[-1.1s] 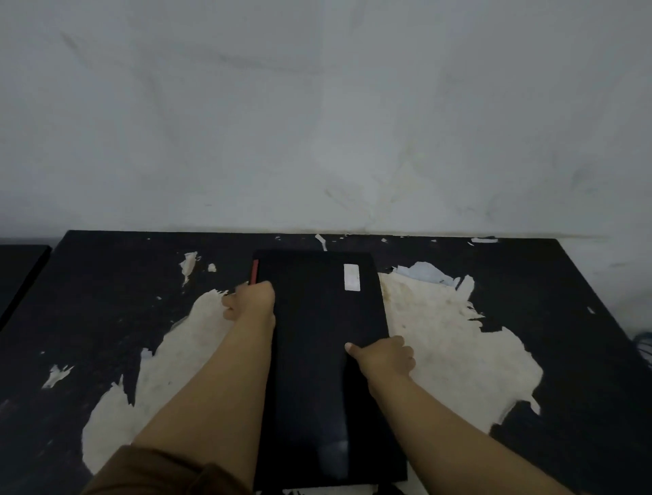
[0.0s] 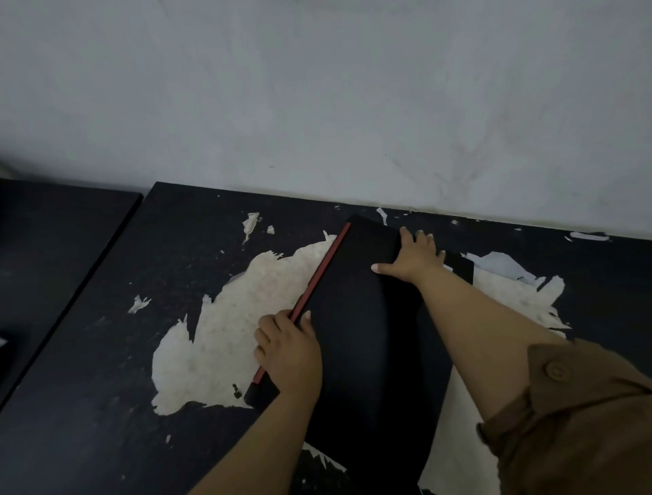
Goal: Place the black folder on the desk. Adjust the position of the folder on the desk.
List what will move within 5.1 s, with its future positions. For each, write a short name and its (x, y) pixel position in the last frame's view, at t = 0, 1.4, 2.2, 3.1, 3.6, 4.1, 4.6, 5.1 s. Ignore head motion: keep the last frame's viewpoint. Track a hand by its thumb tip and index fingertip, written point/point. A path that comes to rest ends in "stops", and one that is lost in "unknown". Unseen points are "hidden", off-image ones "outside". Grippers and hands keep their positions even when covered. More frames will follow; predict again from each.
black folder-like laptop with red stripe: (365, 342) (384, 392) (396, 358) (394, 355) (393, 357) (408, 348) (487, 330) (531, 319)
left hand: (310, 319)/(292, 327) (317, 345)/(263, 345) (328, 278)/(296, 269) (327, 316)/(287, 316) (331, 315)/(288, 301) (350, 305)/(298, 314) (425, 292)/(370, 300) (467, 286)/(417, 279)
right hand: (371, 268)/(405, 228) (406, 316)/(468, 296) (442, 314)/(508, 330) (457, 351)/(528, 365) (465, 363)/(534, 376) (492, 352)/(535, 371) (577, 330)/(626, 344) (622, 324)/outside

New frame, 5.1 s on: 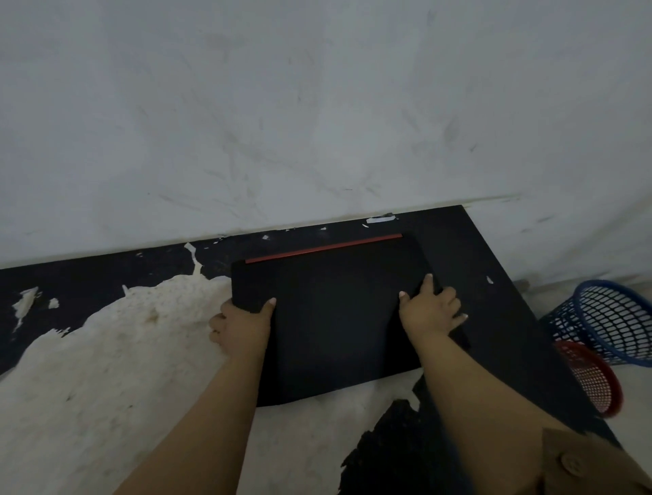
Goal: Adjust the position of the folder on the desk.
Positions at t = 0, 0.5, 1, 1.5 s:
black folder-like laptop with red stripe: (336, 311) (335, 309) (374, 285) (401, 261)
left hand: (274, 299)/(232, 306) (276, 332)/(237, 300) (321, 301)/(281, 273) (352, 274)/(312, 250)
right hand: (402, 291)/(434, 275) (373, 320)/(406, 301) (408, 294)/(439, 278) (433, 272)/(462, 257)

